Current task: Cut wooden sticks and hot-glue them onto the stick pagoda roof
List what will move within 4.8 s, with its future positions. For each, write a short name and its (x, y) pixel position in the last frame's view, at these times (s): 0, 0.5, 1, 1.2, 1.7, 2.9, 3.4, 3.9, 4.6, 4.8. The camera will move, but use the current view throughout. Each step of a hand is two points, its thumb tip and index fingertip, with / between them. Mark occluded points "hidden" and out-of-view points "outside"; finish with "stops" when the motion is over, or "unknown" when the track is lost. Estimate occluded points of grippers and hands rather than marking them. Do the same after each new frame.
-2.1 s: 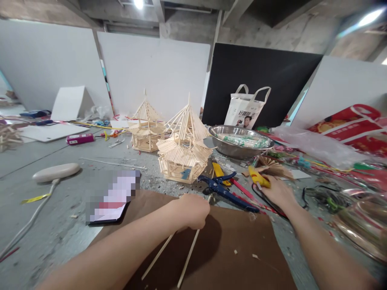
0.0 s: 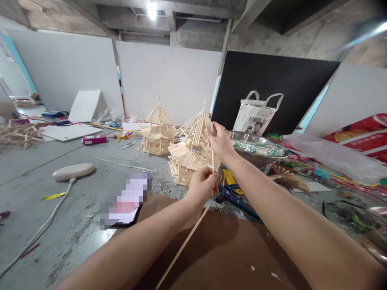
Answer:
thin wooden stick: (213, 157) (205, 152) (200, 148) (201, 148) (199, 148) (198, 147) (199, 146) (208, 146) (264, 157) (243, 180)
blue cutting pliers: (235, 200) (235, 200) (235, 200) (235, 200) (235, 200) (235, 200) (235, 200) (233, 196) (288, 168) (274, 181)
left hand: (219, 173)/(216, 180) (212, 166)/(211, 165) (202, 160)/(204, 162) (201, 161)/(205, 163) (201, 159)/(204, 161) (201, 148)/(201, 149) (199, 147)/(202, 148) (206, 151)/(208, 155) (228, 157)/(229, 164) (221, 181)/(224, 188)
right hand: (206, 129)/(208, 125) (205, 133)/(206, 123) (202, 134)/(206, 124) (203, 133)/(206, 123) (201, 133)/(207, 121) (201, 132)/(207, 122) (202, 130)/(208, 122) (242, 200)/(241, 200) (271, 186)/(273, 188) (264, 190)/(270, 199)

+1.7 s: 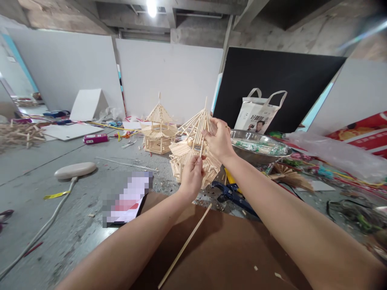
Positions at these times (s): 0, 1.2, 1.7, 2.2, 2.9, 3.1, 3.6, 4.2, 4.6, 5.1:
thin wooden stick: (202, 147) (200, 145) (201, 144) (209, 144) (240, 148) (228, 174) (233, 193) (228, 195) (224, 183) (235, 197)
blue cutting pliers: (233, 197) (233, 197) (233, 197) (236, 195) (293, 167) (278, 180) (266, 195) (270, 195) (262, 191) (240, 213)
left hand: (203, 158)/(206, 159) (203, 146)/(204, 147) (201, 145)/(204, 147) (208, 150)/(211, 154) (231, 156)/(233, 163) (224, 180)/(227, 187) (229, 197)/(232, 204) (225, 201)/(228, 207) (219, 188)/(220, 194) (226, 203)/(224, 212)
right hand: (203, 131)/(209, 120) (203, 130)/(209, 120) (203, 129)/(210, 120) (245, 199)/(244, 199) (275, 185)/(277, 187) (269, 189)/(274, 199) (259, 215)/(250, 204) (267, 218)/(246, 197) (257, 208)/(254, 188) (245, 227)/(235, 200)

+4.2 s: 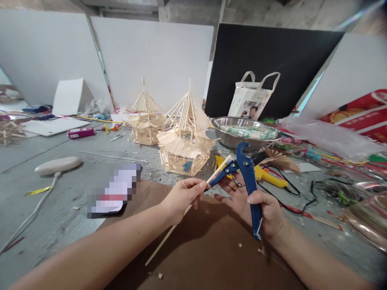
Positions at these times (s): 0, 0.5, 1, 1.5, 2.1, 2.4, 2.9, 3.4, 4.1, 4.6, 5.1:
thin wooden stick: (210, 179) (205, 167) (218, 181) (218, 181) (219, 182) (219, 183) (217, 179) (220, 181) (224, 186) stops
blue cutting pliers: (247, 175) (244, 173) (223, 196) (222, 196) (222, 196) (222, 197) (221, 193) (223, 195) stops
left hand: (208, 185)/(211, 191) (200, 173)/(203, 179) (208, 186)/(207, 196) (207, 188)/(203, 198) (207, 190)/(205, 198) (208, 190)/(203, 200) (208, 189)/(204, 195) (208, 191)/(211, 196) (211, 194)/(206, 207) (210, 191)/(211, 202) (212, 194)/(219, 198)
right hand: (247, 198)/(228, 180) (241, 190)/(239, 172) (230, 209)/(221, 185) (227, 209)/(222, 186) (233, 208)/(221, 188) (231, 207)/(222, 187) (230, 204)/(222, 185) (230, 205)/(222, 184) (230, 205)/(222, 186) (231, 207)/(223, 188) (227, 204)/(222, 185)

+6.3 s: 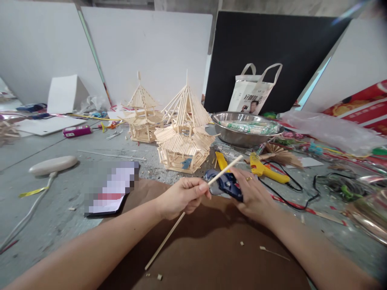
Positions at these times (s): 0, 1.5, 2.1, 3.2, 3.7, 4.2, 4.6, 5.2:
thin wooden stick: (216, 178) (217, 198) (218, 212) (206, 162) (187, 123) (187, 117) stops
left hand: (208, 186)/(206, 198) (213, 199)/(205, 211) (218, 216)/(199, 222) (203, 166)/(201, 172) (189, 126)/(191, 136) (190, 122)/(184, 132) (188, 121)/(184, 131) (189, 123)/(186, 129)
right hand: (231, 193)/(227, 168) (222, 199)/(223, 201) (223, 207)/(224, 210) (210, 162)/(199, 142) (200, 111)/(208, 96) (185, 108)/(198, 94) stops

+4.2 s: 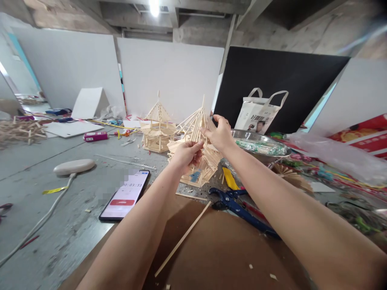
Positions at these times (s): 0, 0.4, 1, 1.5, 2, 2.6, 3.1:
left hand: (205, 141)/(199, 149) (203, 139)/(198, 148) (204, 141)/(201, 146) (205, 140)/(201, 146) (204, 141)/(201, 145) (203, 140)/(201, 145) (199, 146)/(200, 142)

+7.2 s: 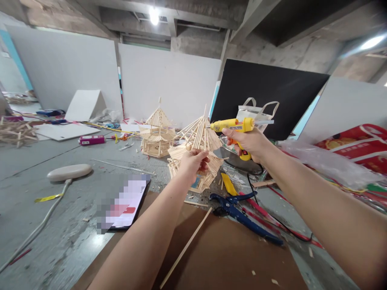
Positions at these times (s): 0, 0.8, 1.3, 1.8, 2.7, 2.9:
yellow hot glue gun: (236, 129) (234, 142) (233, 142) (233, 142) (235, 130) (234, 128)
right hand: (224, 129)/(227, 137) (222, 148)/(226, 152) (222, 149)/(228, 154) (222, 150)/(228, 154) (222, 130)/(226, 138) (221, 128)/(226, 137)

